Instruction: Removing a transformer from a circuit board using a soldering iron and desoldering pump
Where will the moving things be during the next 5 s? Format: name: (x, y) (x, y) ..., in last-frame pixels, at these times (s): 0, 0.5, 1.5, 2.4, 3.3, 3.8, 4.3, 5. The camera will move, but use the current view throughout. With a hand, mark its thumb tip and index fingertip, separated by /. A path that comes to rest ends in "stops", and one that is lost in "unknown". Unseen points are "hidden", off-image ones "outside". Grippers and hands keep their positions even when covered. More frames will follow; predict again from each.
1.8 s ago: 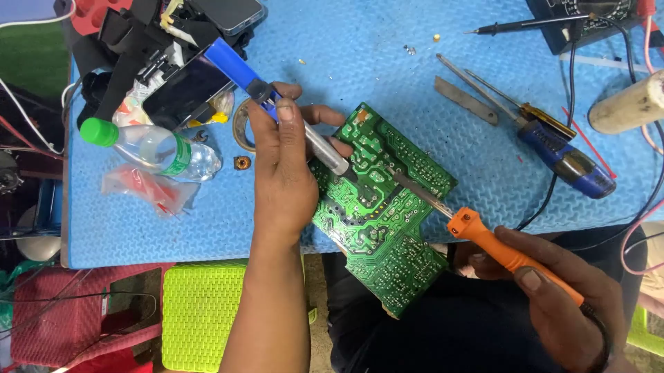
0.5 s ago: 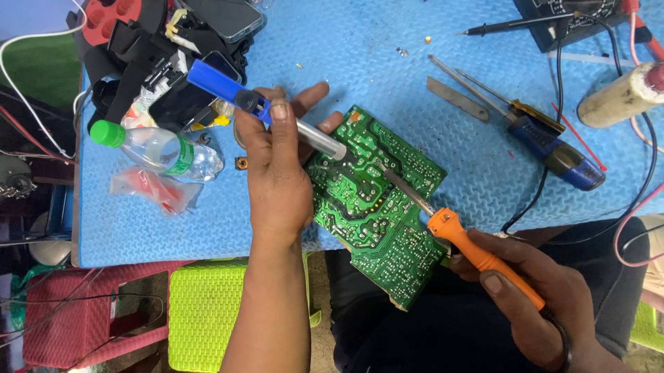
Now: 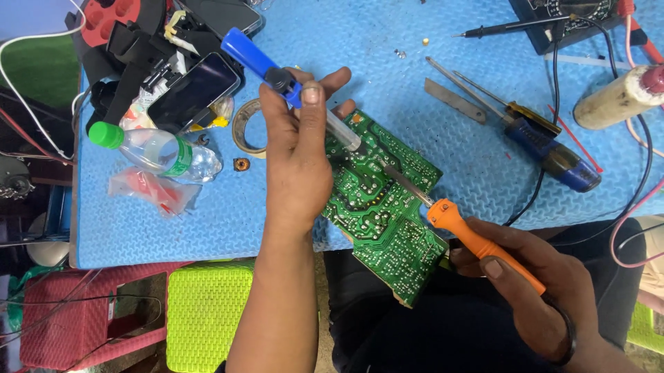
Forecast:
green and brown circuit board: (382, 199) (360, 204) (405, 160) (407, 164) (415, 170) stops
orange soldering iron: (456, 226) (463, 218) (633, 178) (479, 193) (480, 202) (493, 203) (477, 205) (471, 204)
blue and silver desoldering pump: (293, 91) (251, 106) (288, 172) (327, 196) (325, 195) stops
left hand: (314, 91)/(312, 85) (272, 101)/(267, 83) (323, 162)/(312, 168) (363, 211)/(345, 200) (362, 208)/(340, 206) (361, 206)/(341, 200) stops
right hand: (490, 262)/(471, 223) (505, 259)/(488, 216) outside (527, 230)/(519, 191) (530, 229)/(517, 197) (547, 234)/(532, 197) (526, 234)/(515, 202) (515, 235)/(503, 198)

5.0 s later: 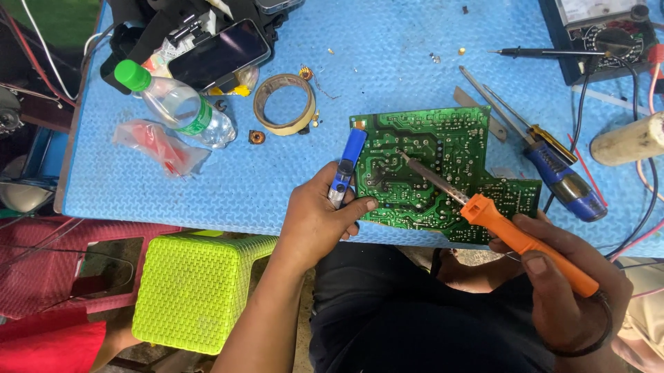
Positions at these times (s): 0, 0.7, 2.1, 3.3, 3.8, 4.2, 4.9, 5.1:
green and brown circuit board: (436, 176) (439, 178) (442, 177) (435, 174) (442, 164) (443, 167) (443, 142) (513, 105)
orange soldering iron: (490, 218) (503, 219) (500, 227) hidden outside hidden hidden hidden
blue and silver desoldering pump: (341, 181) (342, 185) (341, 186) (342, 181) (347, 170) (340, 176) (322, 157) (350, 144)
left hand: (374, 203)/(360, 189) (375, 203)/(361, 181) (373, 203)/(362, 187) (375, 197)/(358, 196) (377, 190)/(359, 186) (376, 191)/(359, 188) (339, 158)/(324, 124) (358, 157)/(345, 117)
right hand: (532, 253)/(522, 217) (537, 253)/(532, 219) (535, 267)/(527, 227) unknown

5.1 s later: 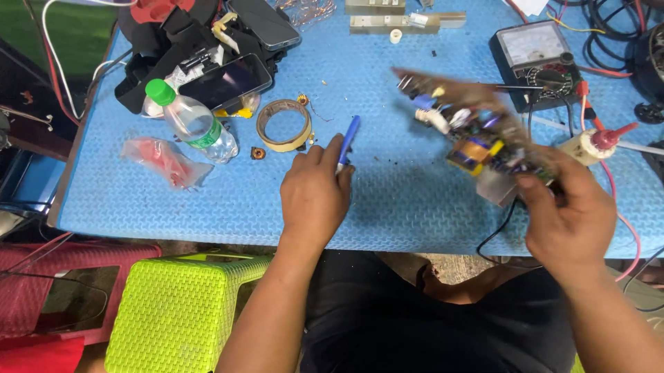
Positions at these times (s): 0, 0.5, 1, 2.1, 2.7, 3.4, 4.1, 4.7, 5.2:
green and brown circuit board: (472, 126) (473, 139) (404, 146) (392, 199) (398, 207) (419, 188) (443, 197) (430, 202) (427, 199)
blue and silver desoldering pump: (342, 157) (333, 170) stops
small yellow and black screwdriver: hidden hidden hidden (496, 150) (518, 140) (494, 235) (483, 262) (462, 272) (446, 269)
left hand: (348, 171)/(337, 137) (420, 169)/(394, 117) (370, 166)/(370, 136) (328, 200)/(362, 179) (341, 218)/(346, 232) (402, 231)/(429, 220) (424, 222)/(430, 190) (423, 226)/(420, 199) (424, 229)/(417, 202)
right hand: (526, 178)/(534, 153) (507, 215)/(495, 180) (499, 235)/(489, 197) (535, 159)/(523, 171) (535, 154)/(527, 136) (475, 240)/(467, 219) (483, 279)/(479, 249) (468, 294)/(463, 256) (453, 292)/(447, 260)

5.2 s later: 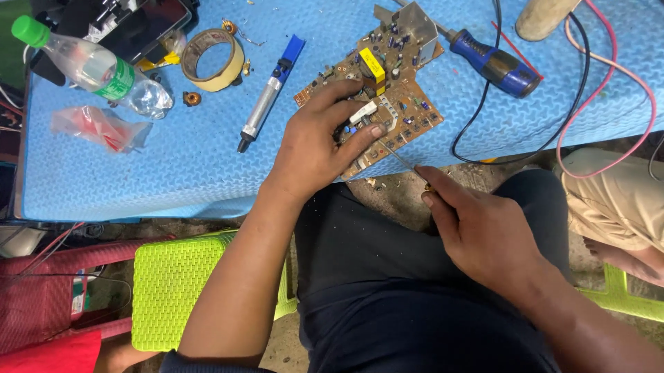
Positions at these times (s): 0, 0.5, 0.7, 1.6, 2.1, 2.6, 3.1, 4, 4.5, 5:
green and brown circuit board: (378, 95) (377, 94) (374, 95) (375, 95) (375, 96) (373, 98) (371, 95) (367, 87) (360, 87) (360, 85)
small yellow and black screwdriver: (423, 180) (413, 174) (422, 181) (426, 189) (415, 186) (410, 181) (403, 176) (488, 162) (415, 109) (421, 102)
small copper-wound transformer: (363, 122) (363, 122) (363, 122) (363, 122) (363, 122) (363, 122) (363, 122) (359, 119) (374, 114) (379, 115)
left hand: (379, 132)/(370, 105) (376, 126)/(370, 101) (377, 127)/(371, 103) (375, 128)/(370, 104) (375, 128)/(370, 103) (373, 127)/(369, 102) (373, 128)/(369, 102) (372, 130)/(370, 113) (351, 106)/(369, 103) (352, 125)/(365, 107)
right hand: (431, 202)/(422, 169) (420, 206)/(416, 168) (426, 204)/(418, 164) (428, 205)/(420, 169) (413, 205)/(409, 166) (408, 194)/(403, 160) (401, 192)/(398, 158) (460, 180)/(461, 162) (382, 131)/(375, 93) (387, 124)/(385, 99)

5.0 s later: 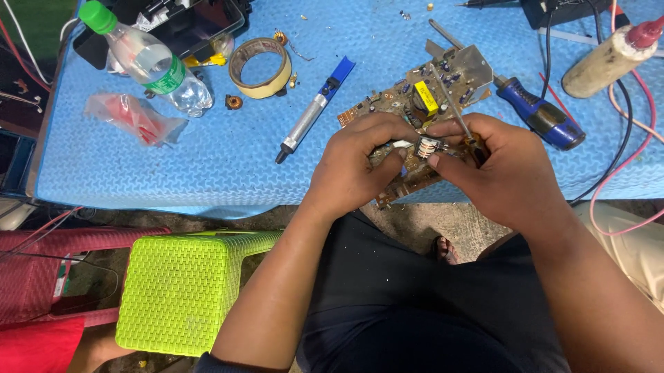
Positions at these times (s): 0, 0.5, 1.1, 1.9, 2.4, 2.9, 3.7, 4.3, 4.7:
green and brown circuit board: (419, 119) (420, 121) (418, 122) (420, 121) (416, 123) (396, 59) stops
small yellow and black screwdriver: (472, 143) (449, 143) (445, 161) (537, 135) (604, 173) (585, 158) (516, 161) (491, 126) (483, 115)
small copper-wound transformer: (426, 148) (422, 151) (422, 165) (481, 135) (551, 167) (532, 152) (456, 147) (436, 139) (435, 137)
left hand: (400, 155)/(417, 139) (384, 153)/(407, 111) (420, 197)/(422, 129) (423, 201)/(423, 124) (416, 193)/(416, 121) (397, 128)/(399, 54) (450, 163)/(448, 131) (420, 139)/(431, 122) (419, 130)/(433, 119)
right hand: (434, 159)/(434, 134) (434, 167)/(417, 138) (433, 174)/(419, 153) (485, 155)/(476, 123) (559, 177)/(558, 151) (538, 168)/(539, 141) (466, 164)/(475, 137) (481, 127)/(495, 108) (470, 135)/(477, 92)

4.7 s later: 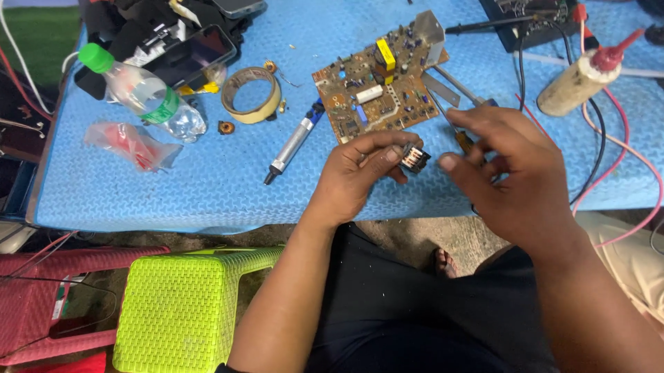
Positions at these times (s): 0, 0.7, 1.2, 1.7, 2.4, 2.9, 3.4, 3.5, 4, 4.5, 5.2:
small copper-wound transformer: (414, 159) (416, 161) (416, 163) (416, 170) (412, 169) (418, 170) (416, 163) (417, 161) (420, 161) (419, 161) (420, 172)
left hand: (397, 152)/(412, 140) (412, 176)/(418, 144) (420, 181)/(417, 148) (427, 188)/(415, 153) (419, 185)/(411, 156) (415, 184)/(419, 153) (418, 181)/(413, 148) (417, 179)/(415, 147) (420, 183)/(417, 146) (415, 177)/(421, 144) (415, 184)/(407, 126)
right hand: (446, 156)/(449, 116) (441, 162)/(439, 155) (437, 169)/(431, 155) (437, 176)/(437, 164) (428, 176)/(424, 153) (440, 176)/(437, 164) (436, 173)/(435, 162) (441, 169)/(437, 164) (437, 167)/(435, 160) (440, 174)/(437, 165) (421, 182)/(420, 154)

